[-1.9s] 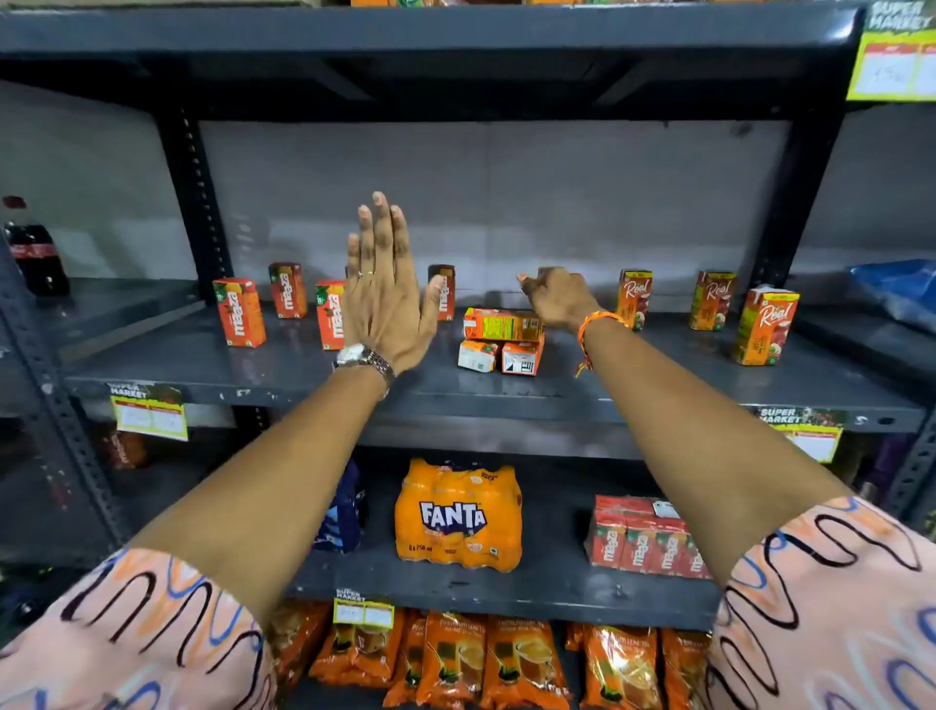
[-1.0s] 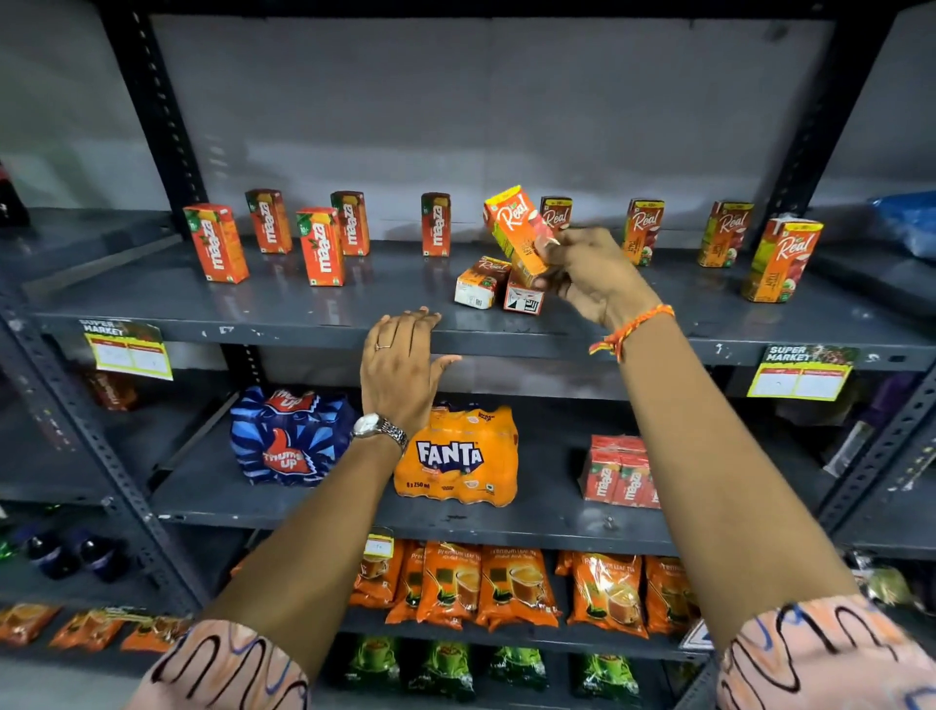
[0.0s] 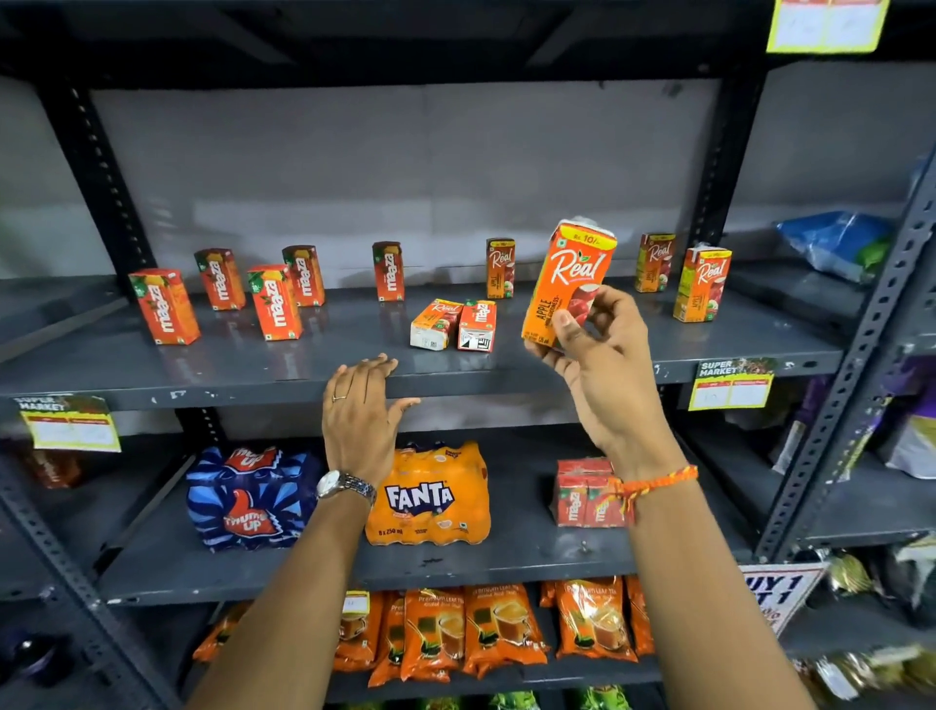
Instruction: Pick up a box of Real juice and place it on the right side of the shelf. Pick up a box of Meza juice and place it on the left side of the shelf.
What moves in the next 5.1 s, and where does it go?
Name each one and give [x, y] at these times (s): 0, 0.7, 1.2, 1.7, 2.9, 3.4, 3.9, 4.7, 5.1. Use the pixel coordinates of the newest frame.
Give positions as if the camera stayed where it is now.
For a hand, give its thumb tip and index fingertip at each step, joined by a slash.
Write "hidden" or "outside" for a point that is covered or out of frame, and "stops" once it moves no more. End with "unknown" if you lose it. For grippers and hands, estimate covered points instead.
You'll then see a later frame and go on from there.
Real juice box: [569, 284] [597, 290] stops
Maaza juice box: [477, 325] [477, 325] [477, 325] [470, 320] [505, 247] [510, 234] [450, 257] [369, 299] [369, 299]
left hand: [412, 396]/[385, 365] [412, 393]/[385, 365] [414, 392]/[388, 364] [412, 393]/[388, 364] [414, 394]/[389, 365] [414, 395]/[391, 365] [334, 407]/[325, 361] stops
right hand: [558, 315]/[577, 294] [594, 305]/[618, 294] [582, 295]/[608, 287] [454, 315]/[494, 319] [514, 280]/[515, 269] [517, 292]/[531, 252] [439, 300]/[443, 279] [383, 325]/[394, 316] [401, 291]/[439, 313]

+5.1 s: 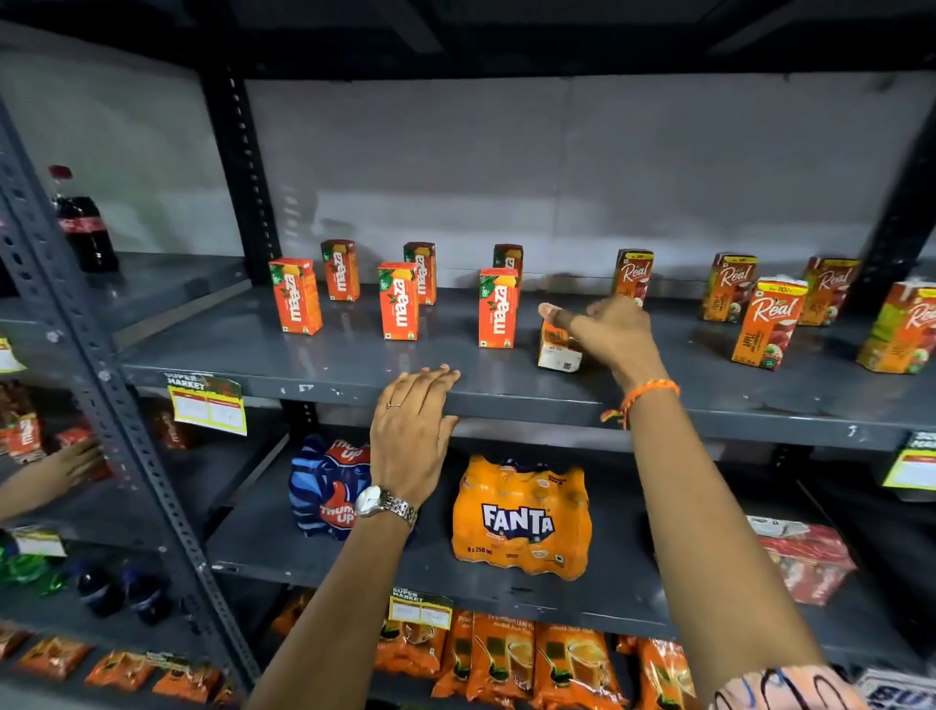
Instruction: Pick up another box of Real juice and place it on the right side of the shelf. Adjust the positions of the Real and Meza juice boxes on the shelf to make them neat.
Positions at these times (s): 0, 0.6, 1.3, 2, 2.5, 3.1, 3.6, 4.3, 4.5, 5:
Real juice box: [560, 345] [544, 336] [600, 283] [650, 301] [657, 316] [666, 319] [653, 317] stops
left hand: [449, 417]/[450, 373] [451, 416]/[450, 373] [452, 417]/[450, 373] [449, 417]/[449, 374] [547, 447]/[535, 381] [615, 379]/[583, 347] [656, 352]/[635, 338] [668, 352]/[643, 344] [666, 351]/[640, 340] [663, 351]/[637, 338]
right hand: [542, 306]/[582, 334] [532, 342]/[568, 342] [597, 313]/[619, 292] [615, 335]/[642, 312] [644, 347]/[658, 327] [735, 338]/[741, 309] [751, 356]/[775, 327] [771, 357]/[772, 341] [774, 353]/[777, 337] [780, 353]/[783, 337]

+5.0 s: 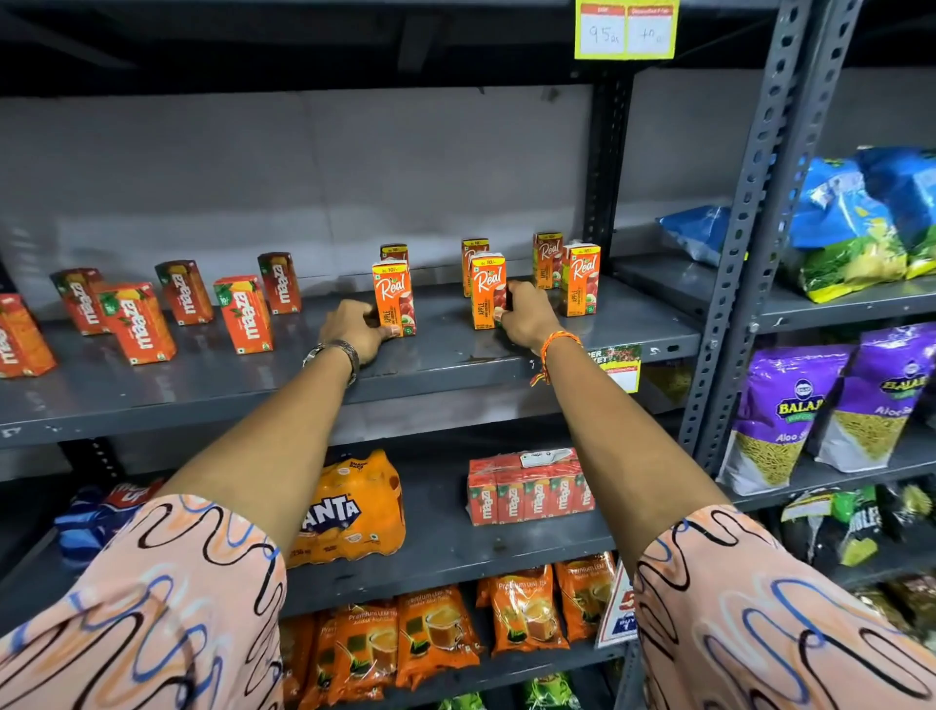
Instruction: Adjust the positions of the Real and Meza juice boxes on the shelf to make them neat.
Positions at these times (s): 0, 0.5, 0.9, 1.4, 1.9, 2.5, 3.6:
left hand: [402, 328]/[386, 321] [393, 356]/[367, 334] [398, 393]/[366, 356] [394, 396]/[367, 352] [292, 400]/[300, 372] [152, 357]/[140, 344] [137, 356]/[137, 347]
right hand: [496, 314]/[502, 301] [523, 305]/[533, 284] [553, 299]/[603, 276] [554, 300]/[619, 268] [379, 322]/[401, 245] [237, 343]/[267, 318] [250, 337]/[268, 325]

